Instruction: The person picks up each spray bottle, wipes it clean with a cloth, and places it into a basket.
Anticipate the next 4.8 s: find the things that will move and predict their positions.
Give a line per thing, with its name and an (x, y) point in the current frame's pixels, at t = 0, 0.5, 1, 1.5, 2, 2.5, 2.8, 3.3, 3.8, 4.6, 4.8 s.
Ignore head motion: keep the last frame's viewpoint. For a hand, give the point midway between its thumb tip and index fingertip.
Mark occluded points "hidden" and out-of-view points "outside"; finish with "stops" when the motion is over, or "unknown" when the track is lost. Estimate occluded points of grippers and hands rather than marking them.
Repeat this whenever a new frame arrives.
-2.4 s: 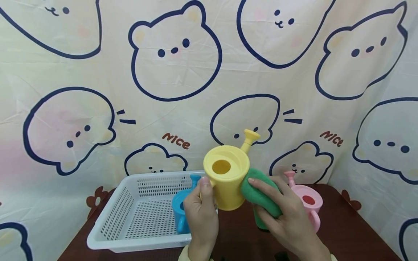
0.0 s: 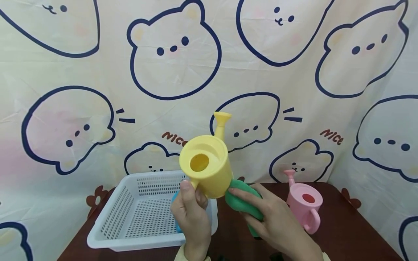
yellow watering can: (207, 165) (208, 166) (215, 168) (221, 171) (226, 174) (226, 174) (225, 174) (223, 171) (218, 167) (209, 169) (209, 169)
green cloth: (244, 202) (243, 202) (248, 199) (250, 198) (253, 196) (249, 198) (246, 198) (242, 200) (238, 203) (244, 201) (248, 199)
left hand: (189, 193) (191, 192) (196, 192) (204, 191) (209, 191) (215, 188) (215, 189) (212, 189) (203, 189) (185, 186) (185, 186)
right hand: (231, 202) (230, 203) (237, 199) (239, 196) (240, 194) (236, 197) (234, 199) (228, 205) (225, 209) (230, 206) (234, 202)

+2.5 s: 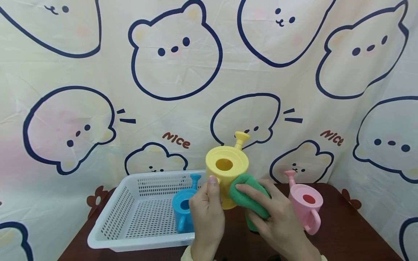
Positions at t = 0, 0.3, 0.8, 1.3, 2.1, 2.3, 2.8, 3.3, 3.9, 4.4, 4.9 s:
yellow watering can: (227, 175) (226, 175) (224, 172) (219, 167) (210, 169) (211, 170) (219, 175) (228, 183) (233, 187) (235, 188) (243, 190)
green cloth: (250, 198) (247, 199) (242, 201) (239, 203) (245, 201) (249, 199) (260, 193) (269, 189) (277, 184) (284, 182) (282, 181)
left hand: (216, 188) (216, 189) (213, 190) (204, 190) (187, 187) (186, 187) (190, 191) (192, 190) (199, 193) (202, 193) (215, 200)
right hand: (237, 197) (235, 200) (229, 205) (226, 210) (231, 206) (235, 203) (247, 194) (256, 188) (265, 178) (273, 174) (270, 174)

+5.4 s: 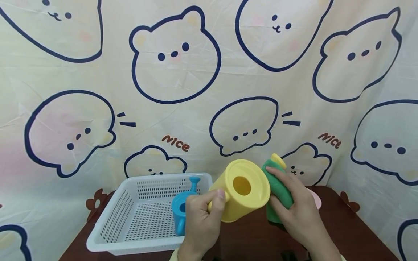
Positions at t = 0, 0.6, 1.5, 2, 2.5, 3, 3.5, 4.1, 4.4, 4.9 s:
yellow watering can: (241, 191) (225, 182) (230, 194) (232, 198) (232, 198) (232, 200) (235, 206) stops
green cloth: (278, 190) (264, 196) (283, 201) (289, 198) (291, 195) (291, 193) (287, 197) (284, 189) (283, 190) (274, 193)
left hand: (219, 203) (193, 194) (188, 190) (191, 191) (190, 191) (190, 191) (193, 192) (197, 191) (197, 190) (195, 189)
right hand: (263, 180) (249, 189) (269, 182) (281, 179) (287, 177) (284, 173) (280, 174) (282, 176) (276, 181) (265, 185)

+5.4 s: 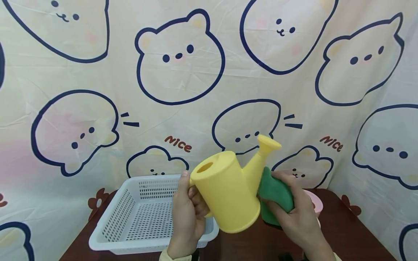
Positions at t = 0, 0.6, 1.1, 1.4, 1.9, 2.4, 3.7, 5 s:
yellow watering can: (227, 191) (216, 178) (227, 183) (228, 184) (223, 186) (230, 192) (231, 202) (238, 209)
green cloth: (275, 196) (260, 206) (265, 201) (271, 198) (265, 203) (270, 196) (265, 205) (272, 200)
left hand: (184, 184) (180, 185) (198, 192) (205, 189) (210, 199) (219, 207) (224, 205) (228, 209)
right hand: (263, 187) (247, 200) (253, 193) (259, 190) (251, 199) (258, 194) (252, 211) (261, 201)

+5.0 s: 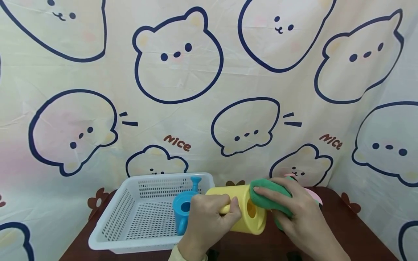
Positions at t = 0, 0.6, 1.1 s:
yellow watering can: (237, 208) (228, 192) (232, 186)
left hand: (227, 208) (215, 195) (202, 189)
right hand: (260, 199) (256, 205) (250, 204)

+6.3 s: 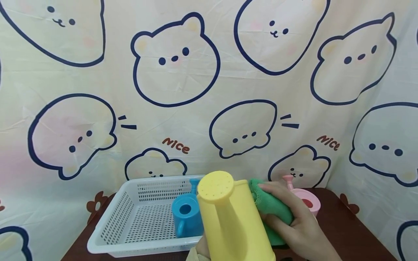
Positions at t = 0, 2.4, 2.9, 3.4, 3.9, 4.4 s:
yellow watering can: hidden (209, 194) (211, 191) (214, 186) (218, 180) (216, 177)
green cloth: (272, 208) (259, 215) (256, 206) (267, 201) (267, 199) (258, 206)
right hand: (254, 199) (242, 208) (243, 200) (250, 189) (254, 192) (244, 205)

